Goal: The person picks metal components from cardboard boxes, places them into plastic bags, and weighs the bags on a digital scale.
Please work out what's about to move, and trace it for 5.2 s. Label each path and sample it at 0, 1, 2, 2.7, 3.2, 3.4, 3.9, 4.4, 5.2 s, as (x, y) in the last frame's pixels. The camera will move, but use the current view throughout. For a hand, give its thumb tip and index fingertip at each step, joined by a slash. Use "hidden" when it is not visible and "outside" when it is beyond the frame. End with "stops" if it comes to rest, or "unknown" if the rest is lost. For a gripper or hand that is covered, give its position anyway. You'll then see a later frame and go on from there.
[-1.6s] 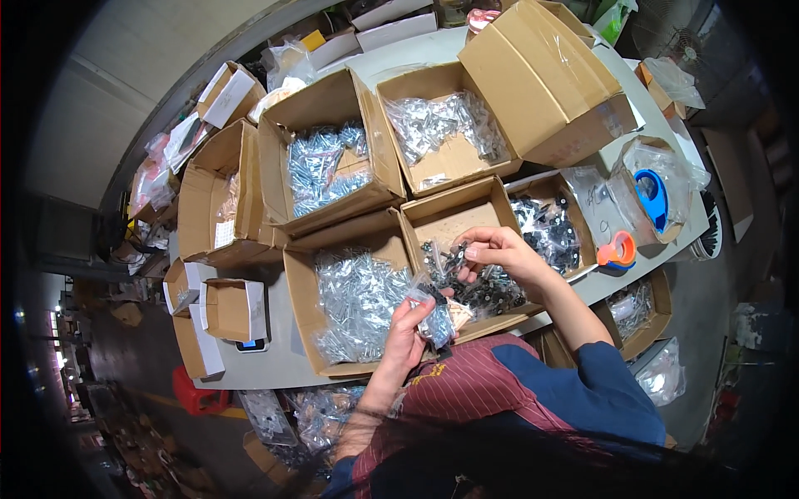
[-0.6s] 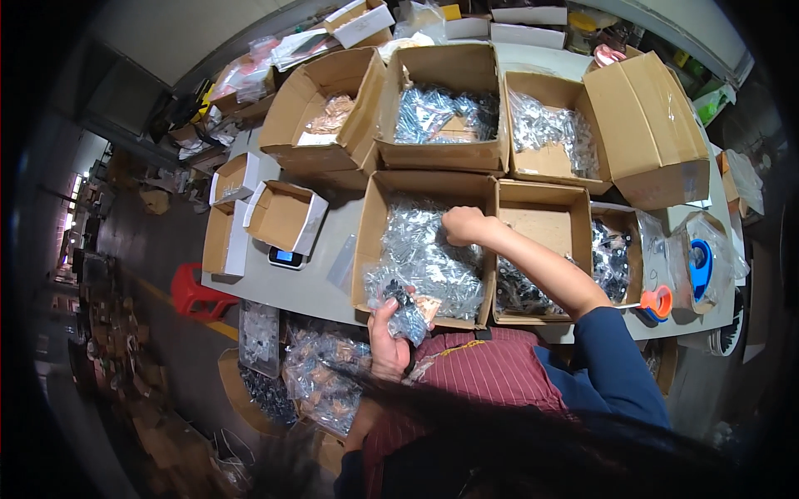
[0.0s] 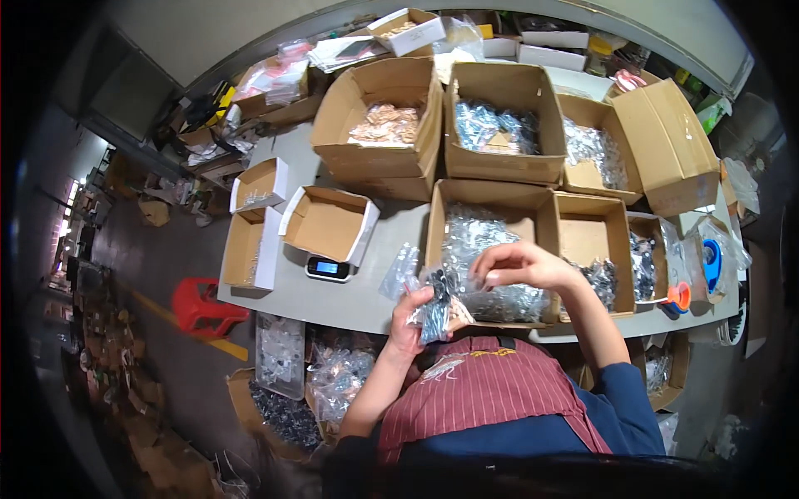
large clear zip bag: (399, 271) (404, 267) (379, 317) (437, 325) (499, 357) (523, 337) (489, 350) (423, 332) (321, 297)
packet of wooden dowels: (458, 312) (335, 215) (335, 215) (335, 215) (335, 215) (335, 215) (335, 215) (335, 215) (342, 236)
packet of bluish screws: (433, 322) (313, 232) (313, 232) (313, 232) (313, 232) (313, 232) (313, 232) (313, 232) (322, 218)
packet of thin silver nails: (459, 277) hidden hidden hidden hidden hidden hidden hidden (307, 237)
left hand: (420, 289)/(441, 274) (415, 287)/(406, 278) (364, 325)/(366, 330) (412, 335)/(420, 338) (493, 345)/(485, 342) (536, 350)/(528, 351) (484, 355)/(479, 360) (418, 339)/(410, 329) (316, 309)/(313, 300)
right hand: (491, 274)/(487, 275) (522, 269)/(523, 256) (452, 319)/(449, 305) (484, 336)/(480, 332) (511, 351)/(516, 347) (533, 363)/(536, 357) (521, 347)/(528, 344) (443, 328)/(432, 312) (349, 228)/(340, 212)

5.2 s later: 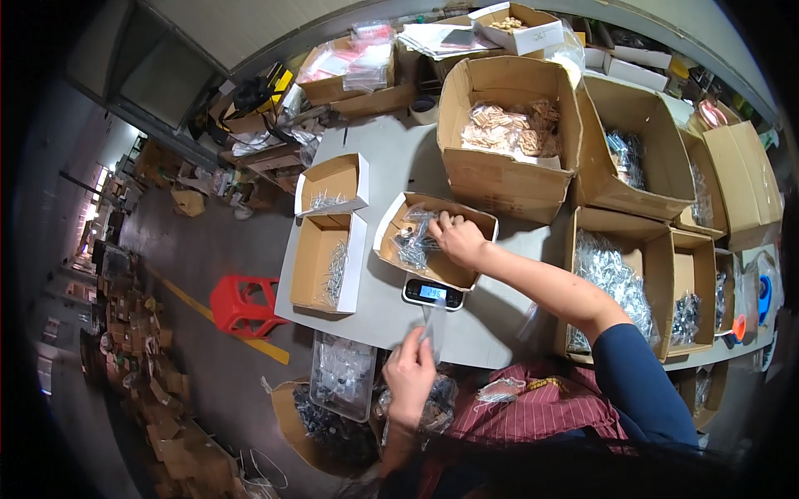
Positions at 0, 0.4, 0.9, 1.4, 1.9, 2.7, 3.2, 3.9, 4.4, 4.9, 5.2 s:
large clear zip bag: (431, 331) (387, 321) (385, 308) (386, 311) (386, 310) (383, 306) (386, 308) (386, 306) (385, 306) (365, 302) (410, 371)
small packet of dark metal fittings: hidden (399, 235) (399, 235) (399, 235) (399, 235) (399, 235) (399, 235) (409, 237) (413, 249) (523, 324) (553, 349)
packet of bluish screws: (419, 231) (426, 236) (427, 236) (433, 235) (415, 226) (447, 238) hidden hidden hidden (460, 242) (460, 242)
left hand: (421, 344)/(417, 333) (366, 330)/(366, 327) (367, 316)/(366, 315) (368, 317)/(366, 317) (367, 317)/(366, 315) (364, 317)/(363, 315) (368, 316)/(366, 315) (368, 315)/(366, 313) (367, 316)/(367, 314) (353, 315)/(343, 304) (389, 352)/(396, 351)
right hand: (451, 244)/(440, 224) (462, 266)/(450, 253) (448, 251)/(447, 226) (452, 248)/(450, 231) (424, 227)/(428, 229) (470, 246)/(465, 252) (437, 235)/(428, 225) (436, 247)/(416, 232) (438, 263)/(415, 249) (524, 338)/(507, 314) (538, 360)/(528, 349)

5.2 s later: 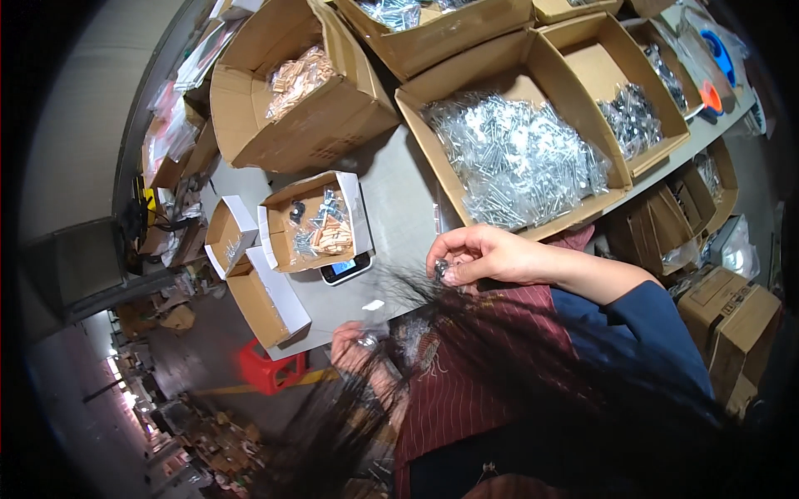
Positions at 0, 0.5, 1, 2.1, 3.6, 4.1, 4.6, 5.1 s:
large clear zip bag: (381, 339) (457, 343) (446, 338) (438, 340) (440, 330) (443, 326) (433, 335) (438, 335)
small packet of dark metal fittings: (446, 271) (464, 309) (450, 290) (434, 287) (439, 277) (432, 269) (430, 289) (424, 289)
left hand: (352, 335)/(356, 331) (449, 298)/(453, 287) (432, 290)/(433, 293) (422, 303)/(421, 289) (426, 280)/(422, 285) (426, 279)/(415, 269) (420, 290)/(411, 273) (406, 289)/(403, 291)
right hand: (448, 285)/(433, 277) (468, 297)/(441, 291) (453, 283)/(445, 284) (444, 267)/(433, 268) (454, 281)/(430, 274) (439, 263)/(432, 261) (434, 282)/(417, 259) (434, 295)/(428, 285)

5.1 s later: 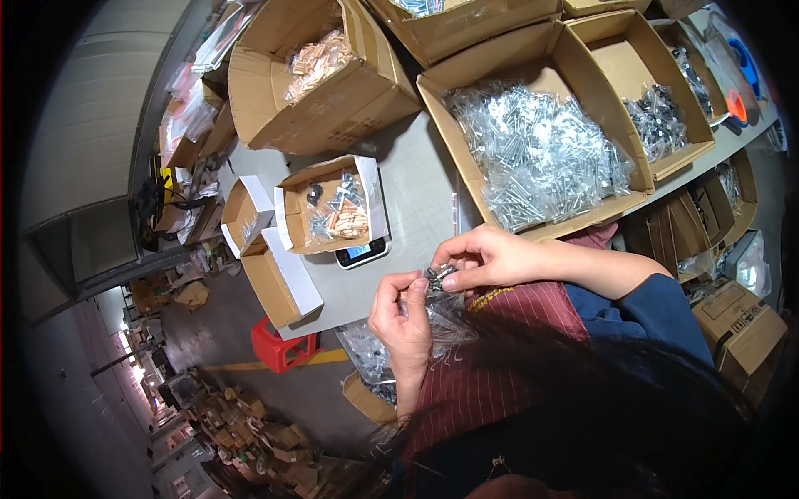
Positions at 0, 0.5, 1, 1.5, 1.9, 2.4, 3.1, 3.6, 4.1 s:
large clear zip bag: (449, 327) (444, 317) (439, 320) (434, 324) (438, 314) (417, 320) (379, 335) (407, 338) (435, 329)
small packet of dark metal fittings: (438, 279) (435, 274) (437, 281) (434, 271) (429, 264) (404, 273) (353, 262) (319, 199) (316, 199)
left hand: (420, 278)/(417, 280) (426, 277)/(415, 276) (421, 284)/(407, 300) (415, 277)/(410, 267) (415, 275)/(407, 268) (380, 287)/(376, 281) (318, 318)/(314, 312) (357, 328)/(360, 325) (406, 300)/(404, 302)
right hand: (448, 287)/(442, 275) (447, 279)/(438, 278) (449, 280)/(438, 281) (443, 273)/(436, 267) (430, 275)/(424, 259) (395, 288)/(392, 269) (346, 273)/(331, 264) (302, 216)/(284, 215) (477, 270)/(462, 264)

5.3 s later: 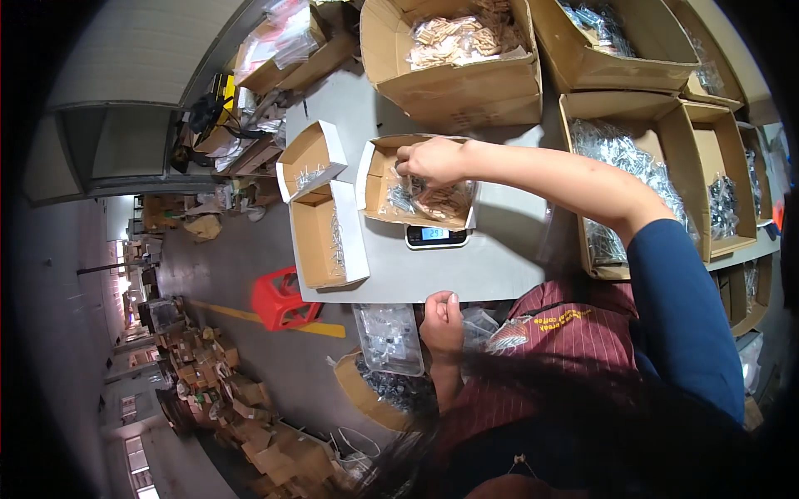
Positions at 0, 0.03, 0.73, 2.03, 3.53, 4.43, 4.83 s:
large clear zip bag: (477, 331) (475, 330) (470, 327) (498, 325) (501, 328) (508, 319) (507, 326)
small packet of dark metal fittings: (404, 178) (402, 178) (400, 182) (480, 268) (513, 278) (486, 265) (487, 268)
left hand: (452, 296)/(448, 296) (448, 299)/(445, 299) (446, 289)/(442, 286) (466, 281)/(453, 261) (458, 305)/(456, 309) (485, 275)/(480, 275) (484, 280)/(480, 278)
right hand: (428, 185)/(409, 172) (425, 187)/(404, 175) (409, 181)/(403, 176) (486, 255)/(472, 261) (508, 295)/(509, 284) (512, 281)/(504, 278) (513, 282)/(505, 281)

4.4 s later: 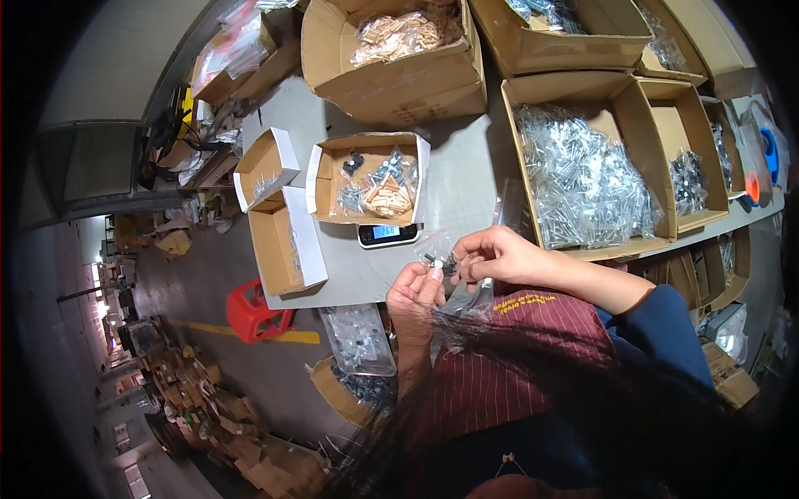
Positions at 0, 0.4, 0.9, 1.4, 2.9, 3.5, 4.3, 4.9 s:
large clear zip bag: (464, 312) (463, 319) (470, 318) (465, 326) (466, 318) (471, 311) (455, 284) (437, 293)
small packet of dark metal fittings: (439, 259) (440, 262) (448, 256) (445, 267) (457, 268) (448, 263) hidden hidden
left hand: (437, 269)/(432, 270) (436, 274)/(432, 273) (445, 280)/(437, 263) (446, 277)/(435, 263) (441, 280)/(441, 270) (445, 270)/(434, 259) (435, 267)/(432, 262) (419, 276)/(412, 272)
right hand: (464, 274)/(456, 271) (464, 274)/(456, 274) (461, 269)/(453, 265) (458, 282)/(451, 271) (476, 270)/(450, 256) (469, 275)/(447, 254) (476, 274)/(464, 261) (441, 269)/(430, 259)

